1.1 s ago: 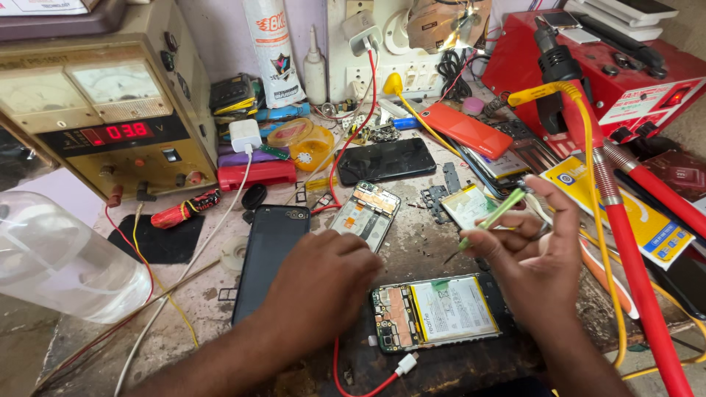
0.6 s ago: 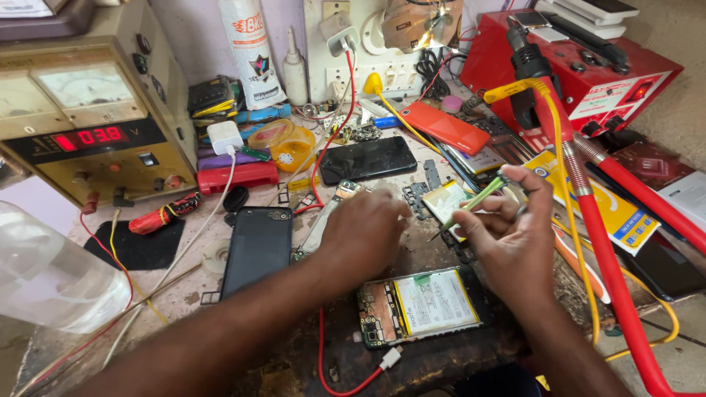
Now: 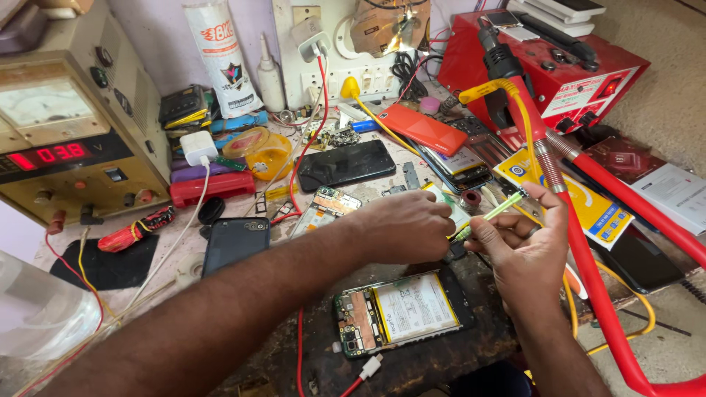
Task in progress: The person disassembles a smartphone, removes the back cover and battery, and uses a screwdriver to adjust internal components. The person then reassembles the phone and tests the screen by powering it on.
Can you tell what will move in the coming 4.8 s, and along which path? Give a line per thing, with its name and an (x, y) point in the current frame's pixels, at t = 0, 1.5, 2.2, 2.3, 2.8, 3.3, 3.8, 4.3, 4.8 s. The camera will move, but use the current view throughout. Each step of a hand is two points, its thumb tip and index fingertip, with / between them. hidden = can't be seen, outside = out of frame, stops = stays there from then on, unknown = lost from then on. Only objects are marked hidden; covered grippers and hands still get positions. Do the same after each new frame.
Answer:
green precision screwdriver: (490, 215) (425, 213) (440, 202) (437, 202) (430, 200) (386, 239) (369, 275) (387, 253) (380, 264)
black plastic motherboard cover: (456, 249) (348, 267) (355, 278) (354, 278) (350, 281) (353, 288) (350, 326) (367, 303) (368, 315)
left hand: (429, 246)/(419, 246) (323, 270)/(321, 273) (334, 280)/(329, 281) (334, 279)/(329, 280) (328, 284)/(322, 286) (333, 284)/(328, 281) (337, 387)/(330, 289) (322, 388)/(336, 355) (324, 373)/(329, 346)
right hand: (479, 221)/(525, 187) (415, 219)/(420, 208) (431, 196)/(437, 196) (427, 197)/(434, 198) (411, 214)/(422, 198) (356, 264)/(351, 253) (346, 305)/(342, 289) (367, 279)/(362, 273) (364, 290)/(361, 283)

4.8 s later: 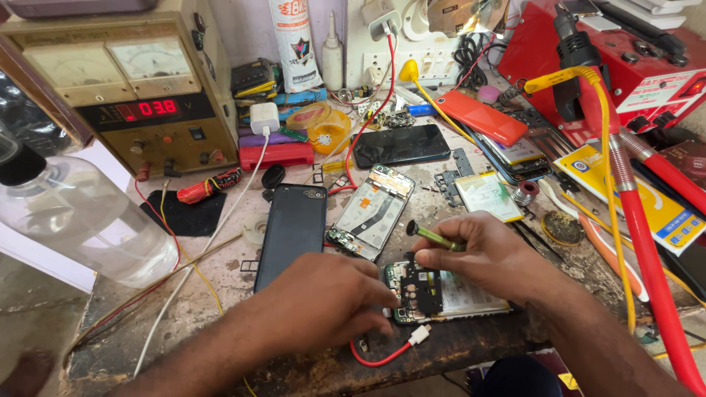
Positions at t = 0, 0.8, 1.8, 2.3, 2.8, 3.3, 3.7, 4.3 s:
green precision screwdriver: (440, 240) (428, 245) (418, 251) (418, 254) (421, 258) (419, 272) (449, 275) (449, 281)
black plastic motherboard cover: (422, 288) (410, 295) (409, 297) (408, 297) (407, 297) (407, 302) (408, 299) (410, 289)
left hand: (383, 331)/(388, 308) (391, 339)/(381, 267) (394, 339)/(386, 276) (397, 339)/(389, 266) (397, 339)/(384, 270) (397, 340)/(386, 270) (395, 335)/(390, 287) (395, 328)/(408, 287)
right hand: (422, 262)/(417, 257) (407, 270)/(408, 269) (406, 305)/(406, 252) (406, 300)/(405, 251) (409, 299)/(415, 250) (409, 303)/(399, 262) (438, 288)/(420, 264) (457, 282)/(420, 260)

